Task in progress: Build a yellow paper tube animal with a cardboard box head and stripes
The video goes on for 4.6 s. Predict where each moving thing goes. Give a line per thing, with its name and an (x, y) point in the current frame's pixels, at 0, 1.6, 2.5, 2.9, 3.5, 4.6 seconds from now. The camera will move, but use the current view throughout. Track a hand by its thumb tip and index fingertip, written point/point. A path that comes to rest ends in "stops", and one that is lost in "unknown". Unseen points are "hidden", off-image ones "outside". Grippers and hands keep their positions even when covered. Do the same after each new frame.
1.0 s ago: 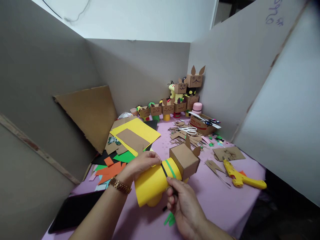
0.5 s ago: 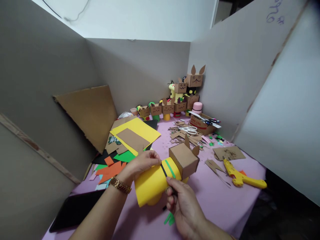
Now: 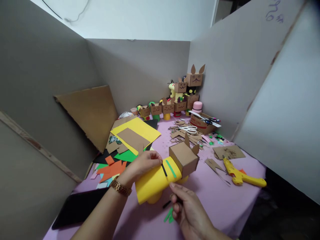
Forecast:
left hand: (162, 162)/(162, 163) (165, 175)/(161, 163) (169, 176)/(160, 159) (166, 172)/(161, 164) (150, 197)/(151, 209) (192, 227)/(198, 219)

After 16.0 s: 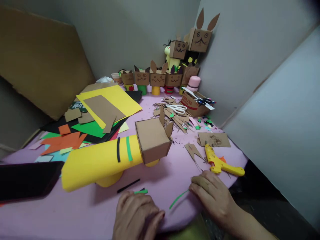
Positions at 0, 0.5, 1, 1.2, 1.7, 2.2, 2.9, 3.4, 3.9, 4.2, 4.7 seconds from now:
green paper strip: (179, 197) (163, 237) outside outside outside (53, 198) (87, 167) (91, 165) (94, 163) (95, 162) (96, 161)
right hand: (200, 190)/(188, 189) (189, 217)/(177, 220) outside outside outside (86, 190)/(97, 201) (94, 168)/(102, 179) (96, 167)/(104, 177) (98, 166)/(105, 176) (99, 170)/(105, 180) (102, 195)/(109, 202)

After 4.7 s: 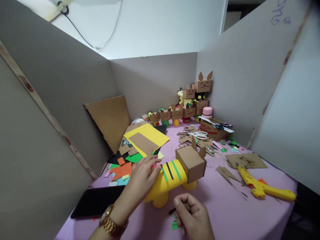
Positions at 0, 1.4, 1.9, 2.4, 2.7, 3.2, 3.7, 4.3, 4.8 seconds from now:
green paper strip: hidden hidden hidden hidden hidden (191, 214) (203, 207) (220, 206) (221, 205)
left hand: (160, 165)/(161, 162) (168, 184)/(163, 165) (166, 163)/(165, 159) (168, 162)/(167, 164) (172, 177)/(170, 164) (184, 223)/(186, 220) (189, 222)/(190, 212) (221, 231)/(217, 215) (218, 229)/(217, 215)
right hand: (173, 196)/(173, 208) (189, 197)/(187, 208) (194, 199)/(189, 210) (192, 197)/(189, 209) (204, 195)/(202, 206) (205, 216)/(197, 212) (214, 207)/(211, 214) (229, 199)/(229, 206) (228, 200)/(230, 207)

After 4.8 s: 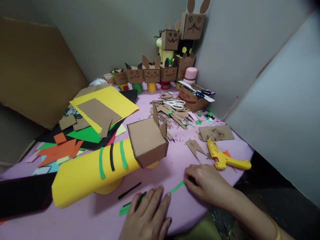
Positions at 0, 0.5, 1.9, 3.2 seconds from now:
left hand: (168, 216)/(171, 198) (165, 215)/(170, 199) (171, 223)/(170, 201) (171, 223)/(168, 204)
right hand: (187, 179)/(187, 185) (187, 178)/(187, 183) (192, 194)/(180, 186) (225, 165)/(220, 154)

